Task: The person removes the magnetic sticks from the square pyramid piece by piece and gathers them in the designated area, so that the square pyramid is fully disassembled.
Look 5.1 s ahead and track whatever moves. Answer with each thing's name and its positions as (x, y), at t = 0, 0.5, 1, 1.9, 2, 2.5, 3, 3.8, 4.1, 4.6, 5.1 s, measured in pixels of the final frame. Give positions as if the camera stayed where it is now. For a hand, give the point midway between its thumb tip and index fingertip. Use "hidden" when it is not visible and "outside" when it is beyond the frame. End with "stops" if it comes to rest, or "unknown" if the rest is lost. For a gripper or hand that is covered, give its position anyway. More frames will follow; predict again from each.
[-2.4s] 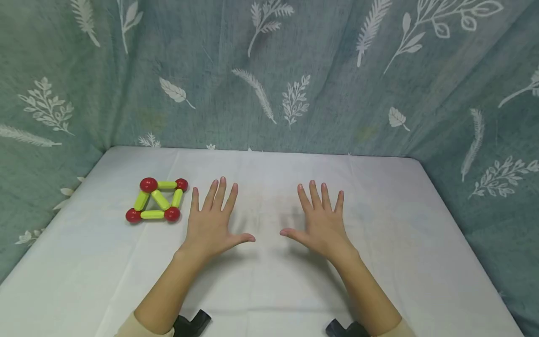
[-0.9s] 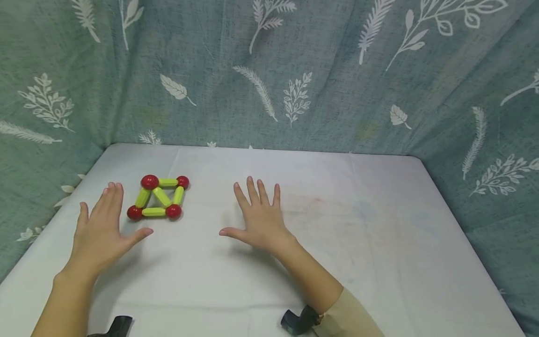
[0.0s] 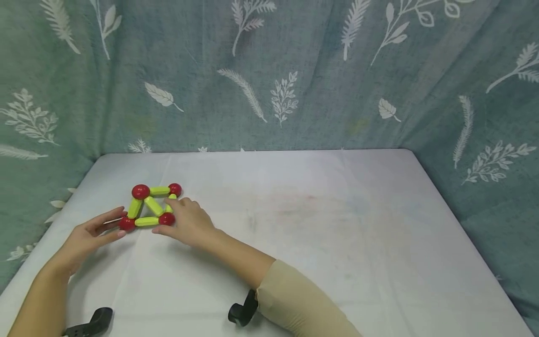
magnetic stick-and-ball pyramid frame: (151, 206) (153, 207) (161, 207) (186, 209) (188, 209) (204, 210) (227, 210) (256, 224) (266, 231) (268, 236) (273, 246)
red magnetic ball: (141, 192) (143, 192) (152, 193) (180, 194) (183, 193) (200, 194) (226, 193) (259, 209) (269, 215) (272, 221) (276, 230)
lime green magnetic stick: (134, 208) (137, 209) (146, 210) (174, 212) (177, 211) (194, 211) (219, 210) (249, 225) (260, 232) (261, 237) (266, 246)
left hand: (114, 218) (121, 222) (131, 225) (160, 227) (162, 227) (180, 227) (203, 227) (231, 242) (242, 247) (254, 242) (260, 254)
right hand: (148, 216) (153, 218) (170, 218) (194, 217) (195, 218) (211, 220) (234, 222) (266, 241) (277, 248) (278, 249) (269, 232)

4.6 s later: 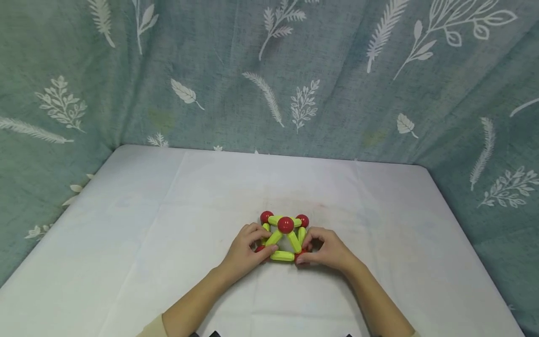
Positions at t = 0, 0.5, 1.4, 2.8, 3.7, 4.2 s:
magnetic stick-and-ball pyramid frame: (284, 239) (289, 249) (291, 250) (286, 260) (288, 258) (293, 255)
red magnetic ball: (286, 225) (291, 234) (293, 235) (291, 242) (293, 240) (310, 224)
lime green magnetic stick: (274, 240) (279, 249) (281, 249) (286, 275) (292, 273) (301, 268)
lime green magnetic stick: (275, 221) (278, 229) (280, 230) (274, 244) (277, 243) (279, 246)
left hand: (266, 243) (272, 256) (272, 258) (268, 246) (269, 246) (268, 251)
right hand: (290, 253) (283, 235) (282, 236) (279, 241) (277, 241) (296, 221)

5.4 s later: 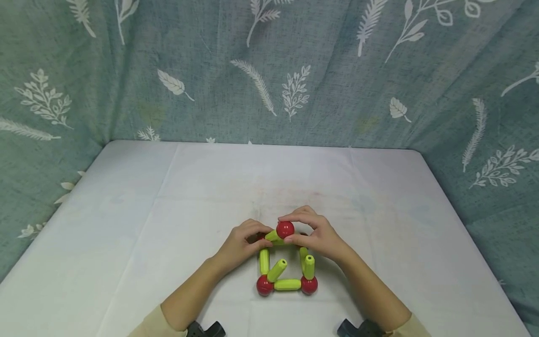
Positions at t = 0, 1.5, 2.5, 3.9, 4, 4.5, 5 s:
magnetic stick-and-ball pyramid frame: (286, 264) (292, 268) (282, 266) (283, 266) (282, 266) (276, 243) (275, 243)
red magnetic ball: (286, 229) (300, 219) (279, 226) (281, 224) (294, 208) (330, 181) (334, 168)
lime green magnetic stick: (309, 267) (319, 262) hidden hidden (300, 242) (286, 217) (286, 217)
lime green magnetic stick: (277, 271) (292, 280) (294, 273) (294, 274) (293, 274) (287, 246) (286, 245)
left hand: (263, 240) (260, 243) (265, 237) (263, 236) (263, 237) (254, 218) (252, 216)
right hand: (273, 230) (286, 220) (267, 229) (271, 223) (281, 211) (316, 180) (322, 166)

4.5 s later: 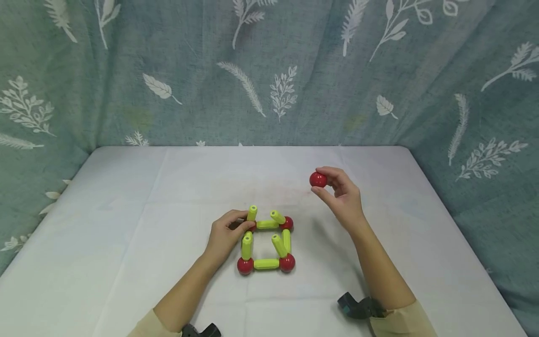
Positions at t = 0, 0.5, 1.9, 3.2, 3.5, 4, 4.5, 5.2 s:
red magnetic ball: (318, 180) (323, 167) (312, 166) stops
lime green magnetic stick: (278, 217) (277, 217) (277, 217) (279, 216) (281, 212) (285, 204) (288, 198) (302, 190)
right hand: (305, 179) (312, 165) (305, 162) (269, 217) (270, 212) (273, 204) (276, 197) (289, 190)

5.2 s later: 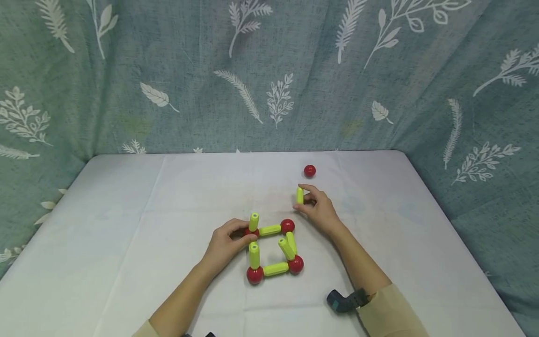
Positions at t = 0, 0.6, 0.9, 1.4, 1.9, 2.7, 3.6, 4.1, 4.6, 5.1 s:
magnetic stick-and-ball pyramid frame: (273, 249) (273, 249) (273, 249) (273, 250) (271, 247) (268, 237) (278, 232) (278, 231) (279, 233) (279, 236)
lime green magnetic stick: (300, 196) (311, 190) stops
lime green magnetic stick: (286, 249) (286, 249) (287, 249) (287, 249) (285, 246) (282, 233) (295, 214) (298, 211) (305, 204) (322, 194)
left hand: (246, 233) (247, 233) (246, 233) (247, 233) (244, 229) (238, 224) (246, 236) stops
right hand: (286, 195) (298, 190) (300, 186) (300, 189) (304, 188) (276, 223) (282, 212) (283, 210) (291, 202) (307, 192)

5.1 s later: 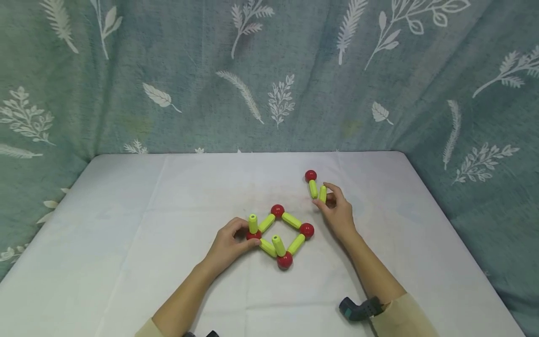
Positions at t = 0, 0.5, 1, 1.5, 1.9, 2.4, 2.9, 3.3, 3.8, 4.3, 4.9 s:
red magnetic ball: (311, 176) (311, 176) (311, 176) (311, 176) (311, 176) (307, 174) (306, 171) (306, 169) (309, 165) stops
lime green magnetic stick: (323, 194) (333, 188) stops
right hand: (308, 192) (317, 188) (317, 190) (321, 177) (304, 172) (297, 175) (297, 171) (296, 167) stops

